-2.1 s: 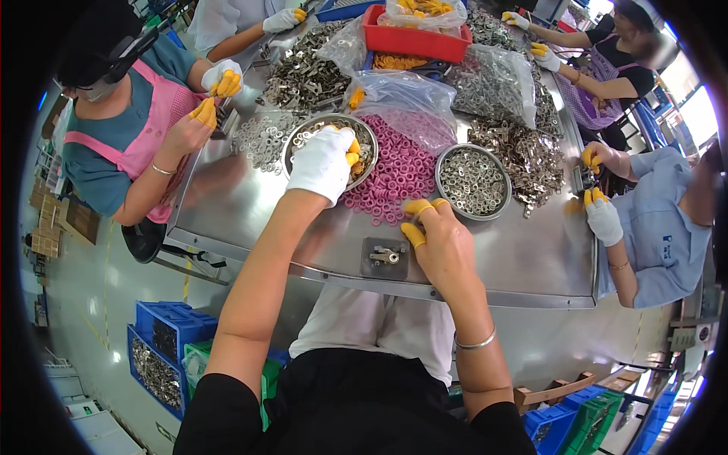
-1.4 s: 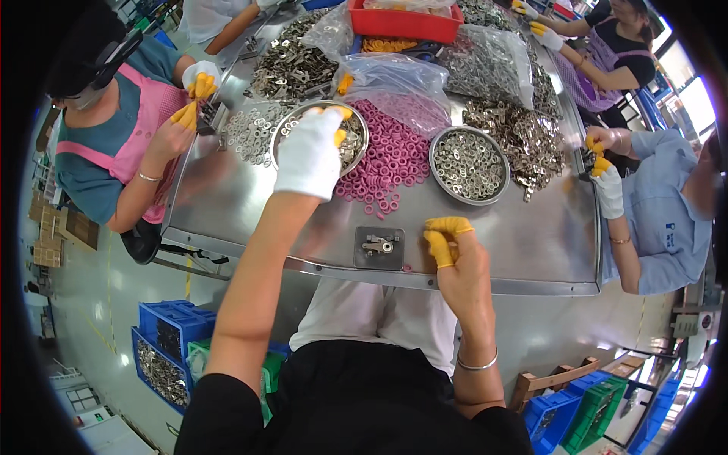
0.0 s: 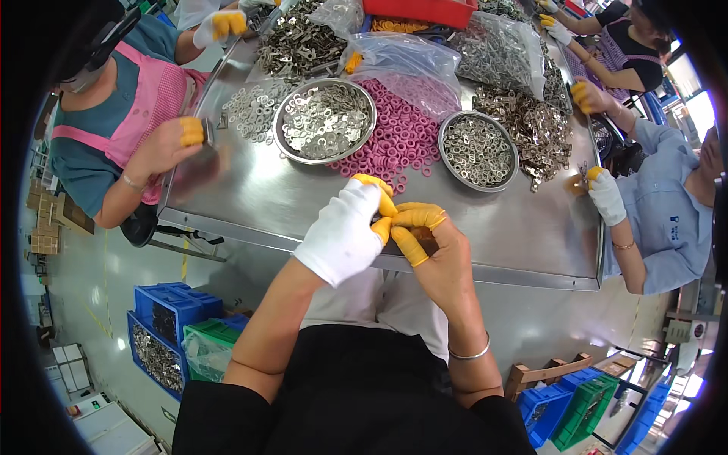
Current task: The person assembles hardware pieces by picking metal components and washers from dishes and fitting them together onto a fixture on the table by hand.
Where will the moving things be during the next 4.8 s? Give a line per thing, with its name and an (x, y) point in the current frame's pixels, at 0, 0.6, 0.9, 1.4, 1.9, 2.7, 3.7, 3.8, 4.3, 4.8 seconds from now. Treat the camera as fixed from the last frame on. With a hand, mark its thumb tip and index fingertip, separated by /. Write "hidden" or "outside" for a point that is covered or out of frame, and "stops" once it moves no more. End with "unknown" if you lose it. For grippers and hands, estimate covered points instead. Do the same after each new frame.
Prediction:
square metal fixture with hardware: hidden (381, 232) (425, 238) (559, 216) (559, 216) hidden hidden hidden hidden hidden
square metal fixture with hardware: (206, 132) (259, 203) (341, 225) (360, 228) (360, 228) (360, 228) (360, 228) (362, 232) (573, 224) (573, 224)
square metal fixture with hardware: hidden hidden hidden hidden hidden hidden hidden hidden (263, 205) (353, 227)
left hand: (374, 228)/(380, 217) (246, 195)/(239, 183) (296, 192)/(291, 181) (331, 117)/(330, 116) (307, 120)/(312, 115) (355, 213)/(358, 199) (349, 225)/(351, 196) (354, 220)/(356, 195) (230, 186)/(224, 173) (322, 141)/(319, 137)
right hand: (399, 238)/(397, 226) (384, 241)/(388, 211) (414, 232)/(417, 215) (475, 189)/(476, 180) (498, 173)/(501, 173) (394, 217)/(391, 196) (379, 240)/(381, 219) (361, 235)/(361, 213) (482, 198)/(484, 182) (480, 184)/(482, 173)

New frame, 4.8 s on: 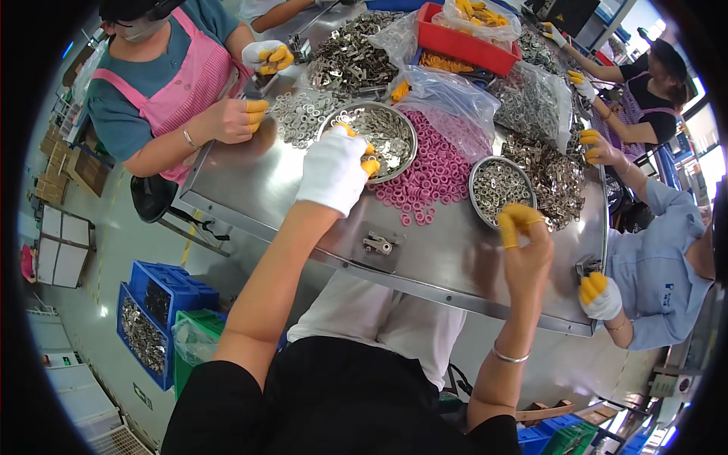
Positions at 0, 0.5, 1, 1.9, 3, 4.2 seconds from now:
square metal fixture with hardware: (377, 246) (375, 246) (404, 253) stops
left hand: (361, 159)/(359, 155) (355, 203)/(358, 193) (399, 251)/(408, 236) (336, 193)/(340, 180) (405, 252)/(411, 243) (384, 234)/(383, 221)
right hand: (501, 225)/(505, 215) (394, 250)/(389, 231) (433, 254)/(433, 240) (404, 265)/(411, 236) (498, 227)/(502, 217) (418, 250)/(415, 237)

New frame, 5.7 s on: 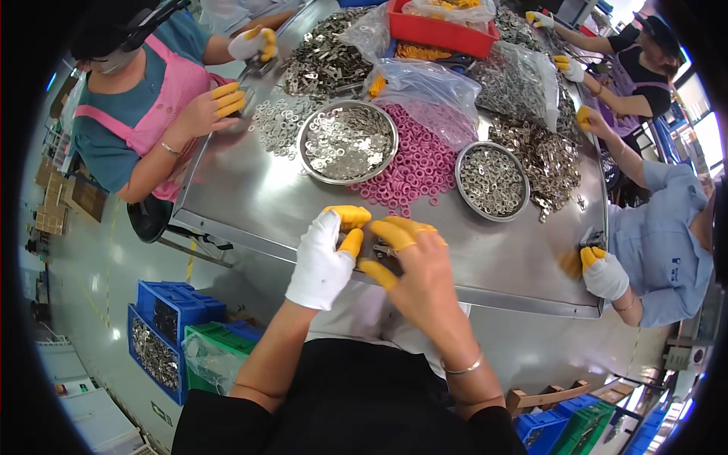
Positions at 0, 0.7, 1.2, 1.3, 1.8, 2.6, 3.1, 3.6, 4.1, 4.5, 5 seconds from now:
square metal fixture with hardware: (381, 249) (572, 253) (572, 253) (572, 253) (572, 253) (572, 253) (572, 253) hidden hidden hidden hidden
square metal fixture with hardware: hidden hidden (306, 232) (306, 232) (306, 232) (380, 251) (365, 239) (363, 243) (390, 252) stops
left hand: (355, 245)/(360, 221) (357, 163)/(356, 156) (346, 161)/(346, 155) (338, 149)/(339, 143) (343, 154)/(345, 148) (389, 208)/(385, 194) (353, 218)/(353, 207) (344, 214)/(339, 208) (354, 228)/(356, 214) (353, 229)/(360, 210) (346, 228)/(353, 210)
right hand: (375, 258)/(377, 231) (484, 220)/(486, 207) (472, 224)/(473, 215) (444, 244)/(444, 236) (443, 243)/(444, 237) (395, 262)/(394, 252) (362, 253)/(362, 240) (364, 248)/(359, 224) (434, 229)/(438, 215) (437, 234)/(443, 218) (446, 333)/(443, 322)

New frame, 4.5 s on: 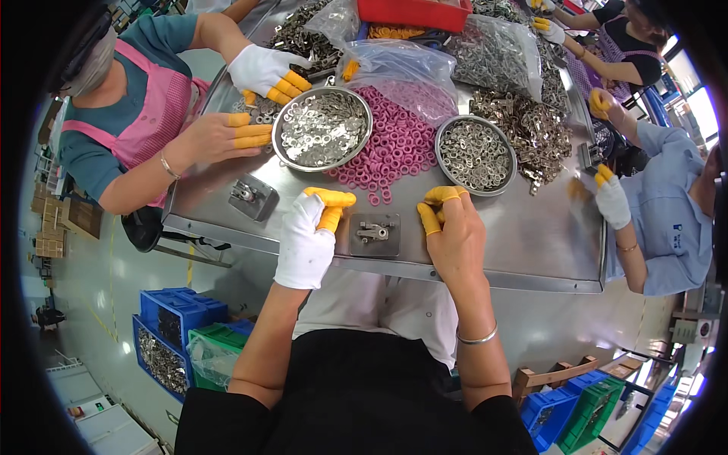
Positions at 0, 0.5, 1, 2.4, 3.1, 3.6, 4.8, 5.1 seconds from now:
square metal fixture with hardware: (374, 234) (374, 234) (374, 234) hidden (370, 237) (366, 234) (580, 217) hidden
square metal fixture with hardware: (253, 197) (253, 197) (253, 197) (253, 197) (253, 197) (290, 213) (365, 235) (362, 234)
left hand: (338, 212)/(343, 192) (331, 212)/(337, 193) (336, 211)/(338, 194) (372, 222)/(374, 213) (361, 223)/(369, 201) (265, 203)/(258, 193) (353, 212)/(357, 196) (344, 221)/(346, 204)
right hand: (426, 211)/(430, 194) (442, 313)/(438, 302) (436, 314)/(431, 308) (396, 236)/(393, 225) (397, 240)/(392, 226) (374, 235)/(375, 217) (381, 236)/(378, 225) (382, 234)/(377, 221)

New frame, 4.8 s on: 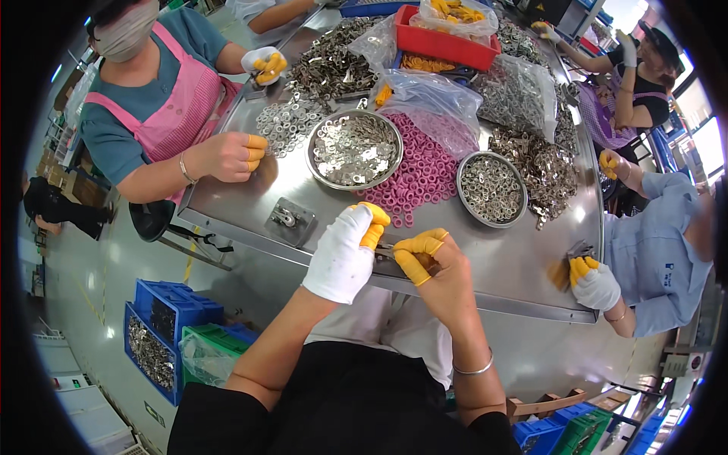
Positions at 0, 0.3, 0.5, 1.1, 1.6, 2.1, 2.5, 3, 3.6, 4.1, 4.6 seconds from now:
square metal fixture with hardware: (384, 256) (382, 254) (392, 253) (392, 253) (389, 253) (415, 258) (579, 255) (579, 255) (579, 255) (579, 255) hidden
square metal fixture with hardware: (291, 221) (291, 221) (291, 221) (291, 221) (306, 223) (351, 241) (344, 241) (344, 241) (384, 255) (400, 252) (398, 253)
left hand: (374, 233)/(381, 219) (366, 240)/(369, 224) (380, 246)/(382, 238) (390, 252)/(395, 240) (305, 213)/(310, 195) (339, 191)/(336, 183) (365, 159)/(361, 155) (361, 159)/(359, 149) (372, 225)/(376, 213) (386, 243)/(389, 238) (389, 248)/(396, 240)
right hand: (400, 258)/(399, 247) (401, 256)/(397, 244) (408, 248)/(405, 233) (424, 236)/(424, 226) (404, 259)/(401, 242) (403, 258)/(407, 238) (486, 227)/(488, 217) (471, 231)/(472, 219) (398, 254)/(395, 245) (418, 229)/(422, 215) (407, 255)/(410, 239)

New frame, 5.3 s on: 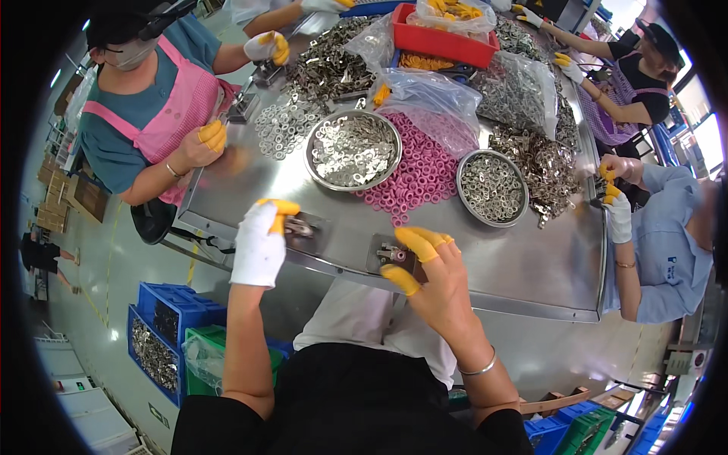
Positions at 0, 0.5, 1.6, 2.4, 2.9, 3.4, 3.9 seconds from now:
square metal fixture with hardware: (392, 256) (560, 261) (587, 256) (587, 256) hidden hidden hidden
square metal fixture with hardware: (303, 231) (345, 245) (395, 257) (395, 250) (399, 265) (582, 256) (582, 256)
left hand: (278, 222)/(290, 207) (347, 158)/(344, 152) (380, 251)/(380, 239) (401, 258)/(407, 239) (353, 244)/(351, 214) (359, 175)/(350, 168) (346, 159)/(356, 144)
right hand: (384, 264)/(394, 238) (514, 241)/(519, 222) (414, 244)/(409, 233) (413, 266)/(416, 251) (391, 262)/(393, 240) (483, 222)/(486, 210) (485, 219)/(489, 213)

